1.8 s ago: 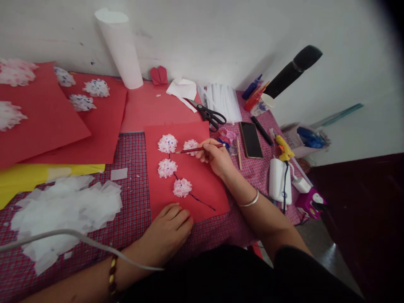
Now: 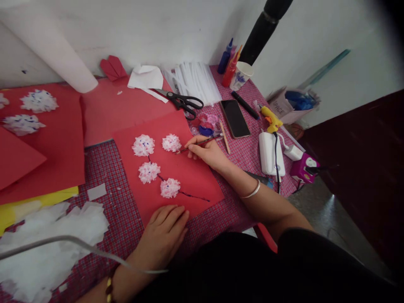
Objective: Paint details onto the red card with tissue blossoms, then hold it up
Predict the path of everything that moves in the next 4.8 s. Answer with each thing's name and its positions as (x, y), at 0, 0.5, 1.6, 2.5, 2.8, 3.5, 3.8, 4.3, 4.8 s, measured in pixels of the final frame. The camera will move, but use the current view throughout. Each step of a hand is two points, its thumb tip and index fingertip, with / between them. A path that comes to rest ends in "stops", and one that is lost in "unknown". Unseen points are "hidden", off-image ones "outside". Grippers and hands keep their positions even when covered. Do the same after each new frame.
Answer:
red pencil: (201, 143) (205, 142) (201, 147) (204, 156) (205, 159) (206, 163) (208, 166) (211, 172) (212, 163)
left hand: (184, 225)/(189, 213) (184, 224)/(190, 214) (184, 224)/(190, 213) (188, 227)/(189, 213) (190, 230)/(190, 213) stops
right hand: (188, 145)/(188, 148) (203, 134)/(197, 143) (194, 145)/(194, 147) (197, 158)/(198, 160) (199, 163)/(201, 165) (200, 167)/(201, 169) (202, 172)/(202, 174) (207, 179)/(207, 181) (207, 166)/(201, 169)

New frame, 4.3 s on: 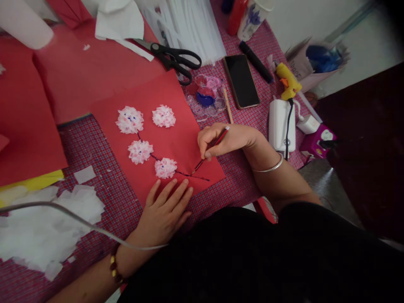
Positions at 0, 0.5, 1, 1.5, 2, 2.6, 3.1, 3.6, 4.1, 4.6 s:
red pencil: (210, 150) (211, 140) (210, 151) (203, 155) (204, 153) (205, 154) (208, 153) (206, 157) (206, 158) (204, 164)
right hand: (205, 158)/(206, 160) (205, 143)/(198, 146) (192, 161)/(189, 165) (189, 164)/(188, 172) (189, 160)/(187, 168) (190, 163)/(189, 171) (191, 160)/(192, 163) (190, 164)/(192, 169) (190, 167)/(191, 172) (186, 174)/(186, 177)

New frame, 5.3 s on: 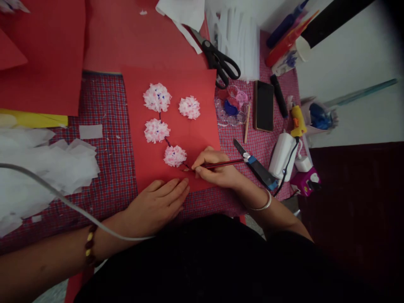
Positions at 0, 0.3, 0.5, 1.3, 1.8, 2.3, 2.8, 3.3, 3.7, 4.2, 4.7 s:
red pencil: (216, 165) (220, 163) (223, 162) (219, 161) (240, 147) (240, 166) (241, 167) (228, 150) (232, 128) (223, 136) (224, 142)
left hand: (183, 202)/(189, 191) (183, 202)/(190, 190) (182, 202)/(190, 190) (183, 201)/(190, 189) (183, 201)/(190, 189) (204, 215)/(210, 195) (204, 213)/(211, 196) (204, 215)/(210, 197) (204, 228)/(211, 200) (210, 216)/(212, 202) (209, 216)/(211, 201)
right hand: (195, 168)/(195, 173) (201, 165)/(200, 171) (203, 164)/(204, 171) (199, 165)/(199, 171) (229, 139)/(216, 151) (223, 168)/(219, 167) (222, 170)/(220, 168) (214, 154)/(215, 156) (214, 124)/(212, 131) (210, 139)/(208, 141) (210, 147)/(209, 151)

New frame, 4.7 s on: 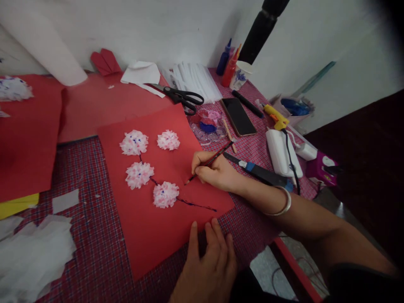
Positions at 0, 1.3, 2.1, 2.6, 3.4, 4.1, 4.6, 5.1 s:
red pencil: (210, 162) (210, 159) (211, 157) (212, 154) (208, 153) (205, 148) (206, 151) (208, 146)
right hand: (198, 172)/(199, 176) (199, 169)/(200, 173) (199, 167)/(200, 171) (201, 164)/(201, 168) (193, 162)/(192, 166) (193, 157)/(190, 161) (194, 161)/(191, 165) (195, 156)/(192, 160)

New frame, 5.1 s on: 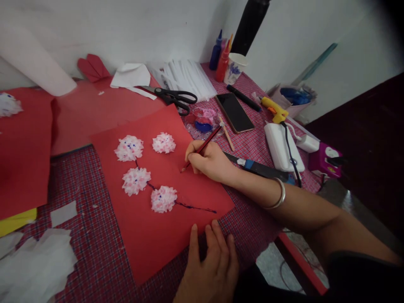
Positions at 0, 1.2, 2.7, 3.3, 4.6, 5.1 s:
red pencil: (203, 147) (201, 147) (194, 136) (200, 129) (197, 133) (200, 128)
left hand: (233, 263)/(231, 238) (238, 272)/(230, 236) (217, 247)/(221, 236) stops
right hand: (191, 158)/(188, 162) (189, 156)/(187, 160) (181, 143)/(180, 147) (188, 137)/(187, 140) (186, 142)/(184, 145) (189, 137)/(187, 139)

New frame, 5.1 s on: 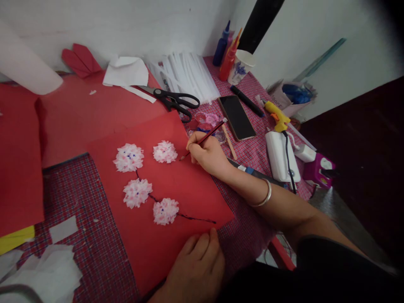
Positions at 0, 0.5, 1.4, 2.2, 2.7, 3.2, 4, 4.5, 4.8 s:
red pencil: (203, 140) (205, 142) (203, 143) (194, 151) (187, 155) (190, 155) (193, 153) (192, 154) (210, 133)
left hand: (217, 259)/(220, 246) (217, 263)/(220, 247) (220, 264)/(221, 247) (222, 264)/(221, 248) (223, 265)/(222, 248) (223, 264)/(221, 247) (220, 264)/(221, 245) stops
right hand: (191, 148)/(189, 151) (191, 149)/(190, 152) (190, 152)/(188, 156) (180, 159)/(181, 163) (171, 161)/(173, 166) (174, 161)/(179, 166) (178, 160)/(183, 163) (179, 159)/(180, 163) (196, 128)/(197, 136)

